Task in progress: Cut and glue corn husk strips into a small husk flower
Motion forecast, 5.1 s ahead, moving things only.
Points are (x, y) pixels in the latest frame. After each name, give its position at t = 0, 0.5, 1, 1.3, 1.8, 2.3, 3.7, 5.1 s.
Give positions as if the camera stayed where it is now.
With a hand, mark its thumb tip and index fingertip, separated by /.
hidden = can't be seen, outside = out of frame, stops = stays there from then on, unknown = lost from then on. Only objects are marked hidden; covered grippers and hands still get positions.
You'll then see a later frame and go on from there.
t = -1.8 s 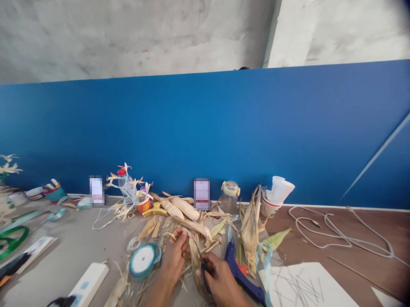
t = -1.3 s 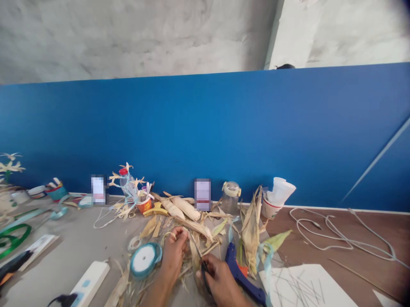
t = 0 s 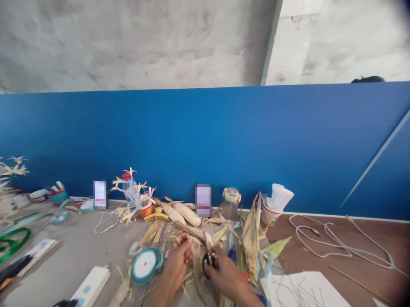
black-handled scissors: (208, 254) (212, 249) (209, 246) (208, 247) (211, 246) (212, 245) (198, 262) (197, 265)
small corn husk strips: (190, 240) (192, 240) (194, 240) (195, 242) (201, 249) (199, 240) (185, 240) (185, 240)
left hand: (193, 238)/(189, 241) (194, 237)/(192, 243) (197, 240)/(195, 240) (197, 241)/(195, 244) (201, 252)/(204, 253) (196, 241)/(198, 247) (192, 238)/(188, 245) (191, 240)/(185, 248)
right hand: (210, 267)/(207, 252) (210, 253)/(206, 241) (203, 251)/(203, 239) (201, 252)/(203, 240) (203, 248)/(207, 241) (203, 247)/(208, 237) (199, 274)/(194, 259) (196, 276)/(191, 269)

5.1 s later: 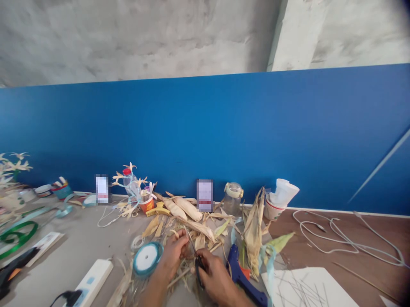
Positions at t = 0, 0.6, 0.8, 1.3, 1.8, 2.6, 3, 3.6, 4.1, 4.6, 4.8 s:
black-handled scissors: (197, 260) (198, 260) (204, 256) (200, 255) (204, 258) (211, 264) stops
small corn husk strips: (185, 235) (186, 235) (188, 234) (194, 233) (195, 236) (204, 243) (208, 234) (204, 234) (207, 237) stops
left hand: (192, 235)/(186, 242) (191, 234)/(184, 242) (193, 233)/(187, 242) (194, 234)/(191, 234) (195, 235)/(192, 239) (205, 242)/(201, 245) (195, 233)/(200, 232) (200, 238)/(196, 241) (202, 240)/(202, 241) (202, 237)/(206, 237) (205, 239)/(205, 250)
right hand: (196, 270)/(192, 262) (196, 265)/(192, 259) (199, 256)/(196, 250) (205, 260)/(203, 248) unknown

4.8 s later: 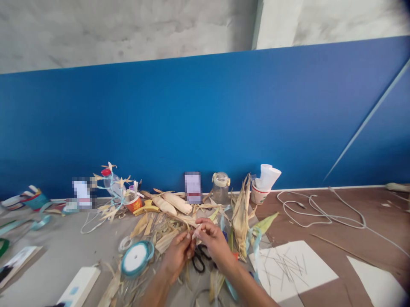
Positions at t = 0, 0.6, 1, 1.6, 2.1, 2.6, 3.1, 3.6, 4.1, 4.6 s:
left hand: (193, 232)/(194, 242) (196, 238)/(198, 237) (193, 236)/(191, 239) (194, 238)/(191, 240) (196, 240)/(194, 238) (197, 239)/(196, 240) (196, 237)/(194, 239) (189, 230)/(190, 233) (190, 231)/(190, 234) (194, 234)/(193, 236)

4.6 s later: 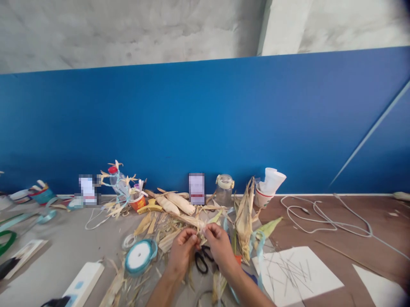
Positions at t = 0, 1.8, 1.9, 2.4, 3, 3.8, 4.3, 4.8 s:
black-handled scissors: (202, 256) (202, 256) (202, 256) (202, 256) (200, 253) (197, 243) (191, 249) (190, 249)
small corn husk strips: (200, 229) (195, 232) (196, 231) (194, 233) (183, 229) (176, 225) (177, 227) (181, 227)
right hand: (204, 229)/(205, 235) (197, 238)/(199, 244) (198, 238)/(200, 243) (198, 242)/(199, 247) (201, 247)/(198, 243) (203, 253)/(199, 238) (190, 254)/(185, 241) (192, 255)/(184, 242)

